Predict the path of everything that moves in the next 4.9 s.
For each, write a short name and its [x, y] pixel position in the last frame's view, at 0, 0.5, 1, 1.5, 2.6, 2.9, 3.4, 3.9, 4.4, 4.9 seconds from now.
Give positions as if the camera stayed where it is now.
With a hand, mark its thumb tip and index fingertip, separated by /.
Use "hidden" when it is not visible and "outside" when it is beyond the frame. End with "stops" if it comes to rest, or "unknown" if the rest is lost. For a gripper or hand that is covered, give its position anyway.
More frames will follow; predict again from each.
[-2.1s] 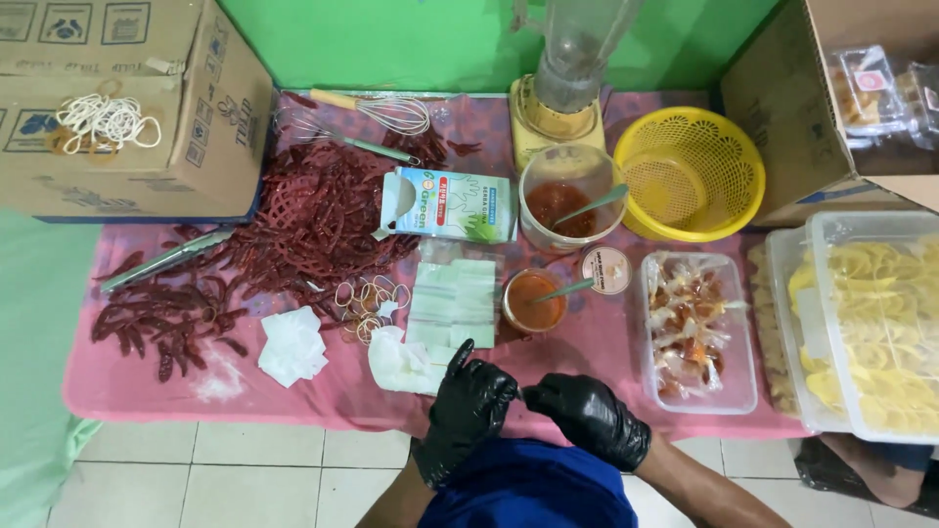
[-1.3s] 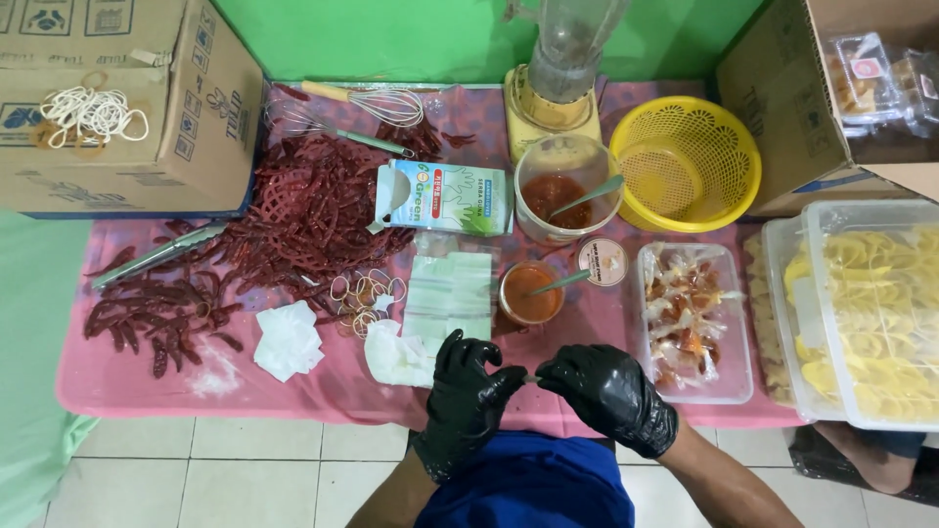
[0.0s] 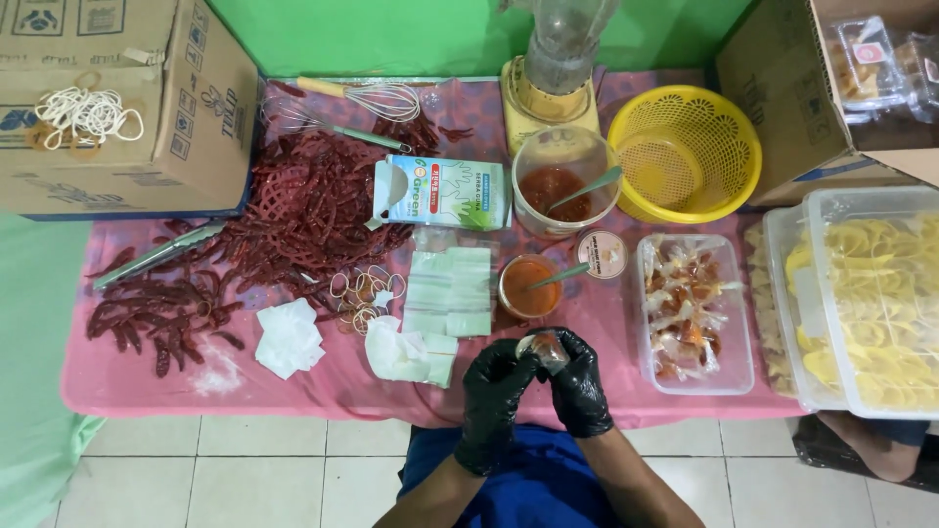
small clear plastic bag of red sauce: [544, 349] [520, 334] [518, 338] [519, 339] [518, 371] [521, 375] [524, 374] [522, 376] [524, 365] [522, 366]
left hand: [537, 363]/[528, 359] [519, 344]/[513, 345] [514, 345]/[505, 343] [523, 356]/[517, 354] [515, 367]/[514, 363] [517, 367]/[515, 361] [525, 369]/[519, 363] [514, 362]/[515, 357] [525, 361]/[518, 353] [528, 360]/[521, 350]
right hand: [540, 348]/[531, 339] [520, 345]/[516, 349] [520, 356]/[522, 355] [532, 350]/[526, 352] [523, 368]/[517, 353] [519, 368]/[516, 360] [526, 364]/[521, 360] [536, 367]/[521, 358] [520, 354]/[523, 363] [516, 356]/[515, 344]

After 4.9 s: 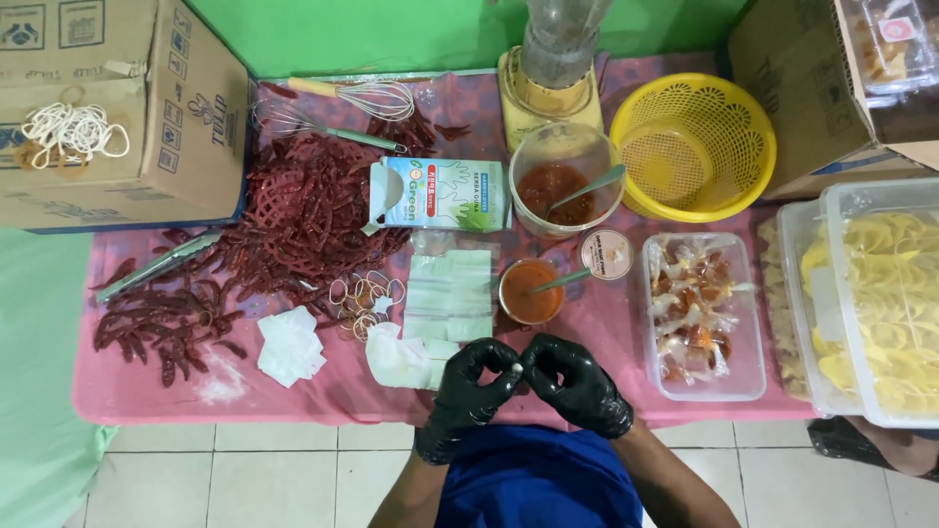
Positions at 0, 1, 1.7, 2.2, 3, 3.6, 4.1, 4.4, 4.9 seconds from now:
small clear plastic bag of red sauce: [521, 377] [516, 375] [518, 377] [512, 361] [541, 371] [530, 388] [537, 364] [519, 340] [520, 347]
left hand: [527, 370]/[520, 360] [514, 370]/[508, 370] [522, 372]/[518, 346] [512, 363]/[511, 354] [527, 379]/[529, 387] [526, 385]/[526, 376] [530, 369]/[524, 354] [506, 346]/[504, 352] [516, 358]/[505, 359]
right hand: [514, 367]/[513, 354] [522, 375]/[526, 360] [530, 349]/[523, 345] [534, 356]/[531, 344] [565, 353]/[549, 343] [544, 354]/[537, 348] [528, 354]/[519, 332] [513, 348]/[509, 354] [523, 347]/[516, 340]

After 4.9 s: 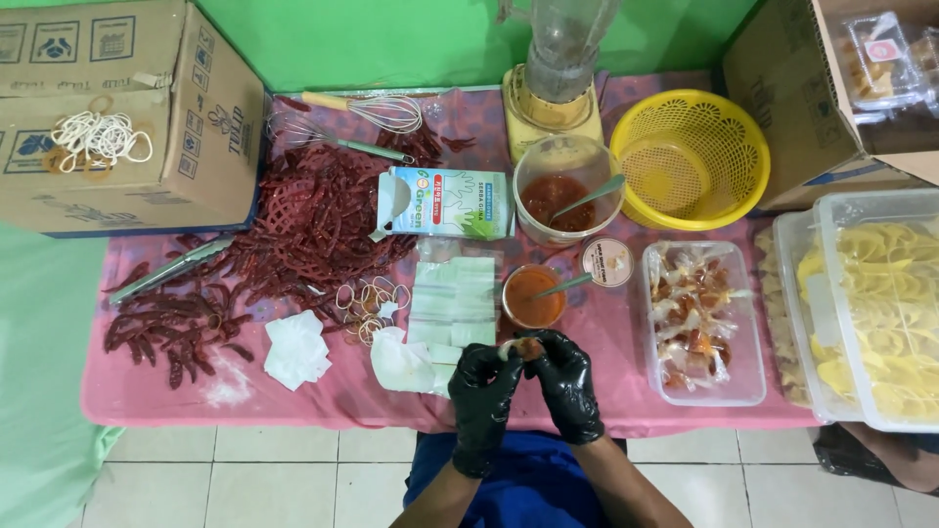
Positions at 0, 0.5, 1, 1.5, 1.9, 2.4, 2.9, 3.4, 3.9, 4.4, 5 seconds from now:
small clear plastic bag of red sauce: [524, 349] [515, 344] [518, 341] [519, 347] [521, 344] [522, 350] [512, 352] [520, 375] stops
left hand: [519, 361]/[509, 361] [506, 345]/[504, 348] [497, 350]/[497, 337] [512, 352]/[506, 351] [520, 364]/[514, 357] [522, 364]/[517, 361] [512, 361]/[506, 362] [523, 375]/[518, 369] [522, 368]/[514, 362] [528, 370]/[518, 362] [509, 365]/[509, 360]
right hand: [527, 349]/[520, 342] [514, 364]/[514, 362] [518, 349]/[524, 348] [523, 362]/[526, 365] [537, 357]/[534, 351] [536, 357]/[534, 361] [547, 363]/[536, 347] [521, 369]/[517, 351] [521, 376]/[521, 356] [527, 370]/[522, 358] [527, 371]/[525, 371]

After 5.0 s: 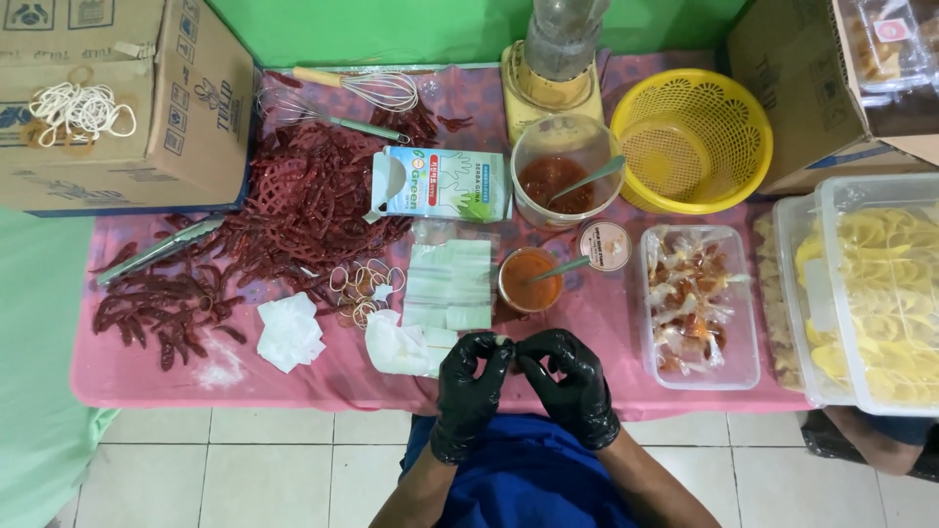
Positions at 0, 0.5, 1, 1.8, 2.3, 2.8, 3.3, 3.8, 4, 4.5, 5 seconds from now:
small clear plastic bag of red sauce: [512, 356] [511, 356] [513, 353] [510, 357] [509, 353] [502, 355] [509, 350] [517, 365] [536, 378] [533, 367] [538, 356]
left hand: [504, 348]/[504, 343] [502, 349]/[504, 345] [506, 349]/[497, 329] [502, 355]/[500, 342] [498, 346]/[499, 336] [495, 355]/[505, 349] [499, 353]/[503, 351] [512, 366]/[513, 362] [519, 376]/[525, 369] [515, 360]/[523, 344] [524, 358]/[520, 365]
right hand: [522, 354]/[520, 355] [526, 350]/[518, 361] [526, 353]/[524, 358] [529, 348]/[517, 357] [533, 356]/[530, 343] [525, 348]/[523, 332] [547, 345]/[521, 337] [544, 368]/[527, 368] [543, 388]/[538, 387] [552, 375]/[548, 364] [568, 346]/[569, 335]

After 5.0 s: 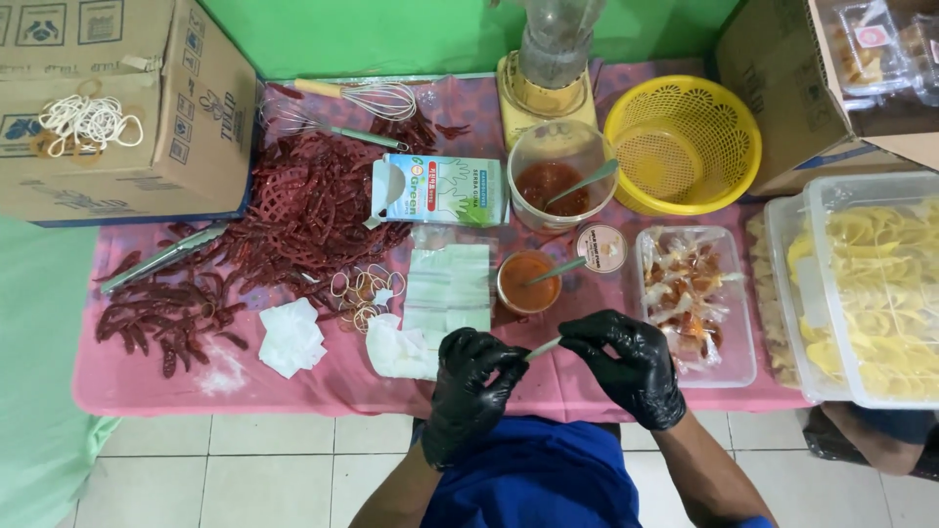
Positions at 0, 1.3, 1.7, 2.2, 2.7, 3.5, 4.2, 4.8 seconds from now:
small clear plastic bag of red sauce: [534, 353] [522, 336] [524, 334] [505, 333] [538, 362] [532, 330] [524, 328] [524, 330]
left hand: [520, 356]/[517, 363] [515, 335]/[509, 339] [520, 340]/[511, 342] [509, 339]/[505, 337] [536, 375]/[536, 371] [517, 339]/[513, 330] [509, 347]/[507, 337] [524, 325]/[513, 327]
right hand: [563, 343]/[563, 332] [527, 354]/[525, 356] [526, 358]/[524, 353] [558, 342]/[558, 335] [555, 356]/[543, 349] [529, 339]/[526, 327] [528, 347]/[529, 344] [533, 352]/[530, 347]

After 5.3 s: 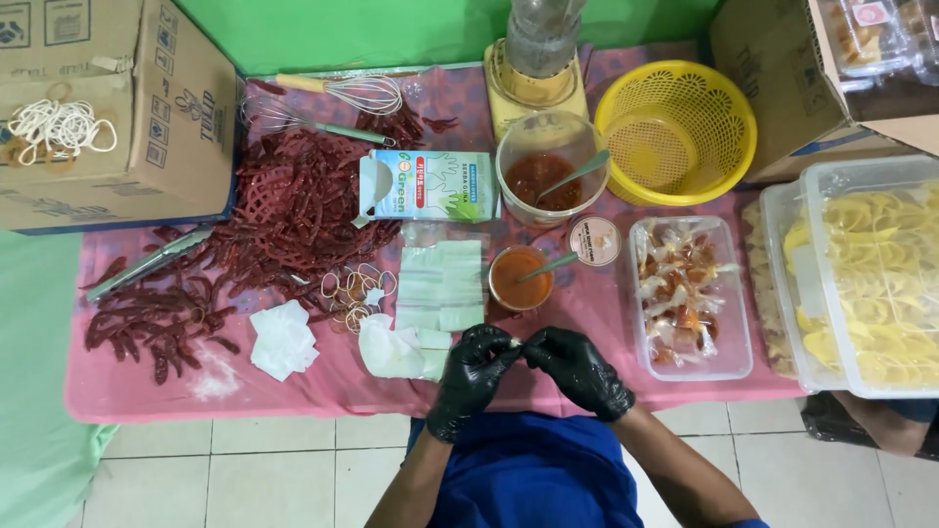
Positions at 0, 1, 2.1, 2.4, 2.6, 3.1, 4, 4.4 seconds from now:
small clear plastic bag of red sauce: [516, 346] [519, 365] [510, 362] [517, 360] [515, 362] stops
left hand: [525, 350]/[518, 344] [524, 369]/[518, 358] [517, 358]/[505, 351] [518, 357]/[512, 352] [521, 356]/[512, 350] [520, 370]/[508, 357] stops
right hand: [522, 347]/[522, 355] [521, 355]/[515, 341] [510, 358]/[512, 354] [525, 354]/[522, 353] [517, 355]/[516, 352] [516, 361]/[516, 358] [531, 364]/[528, 362] [529, 373]/[527, 370]

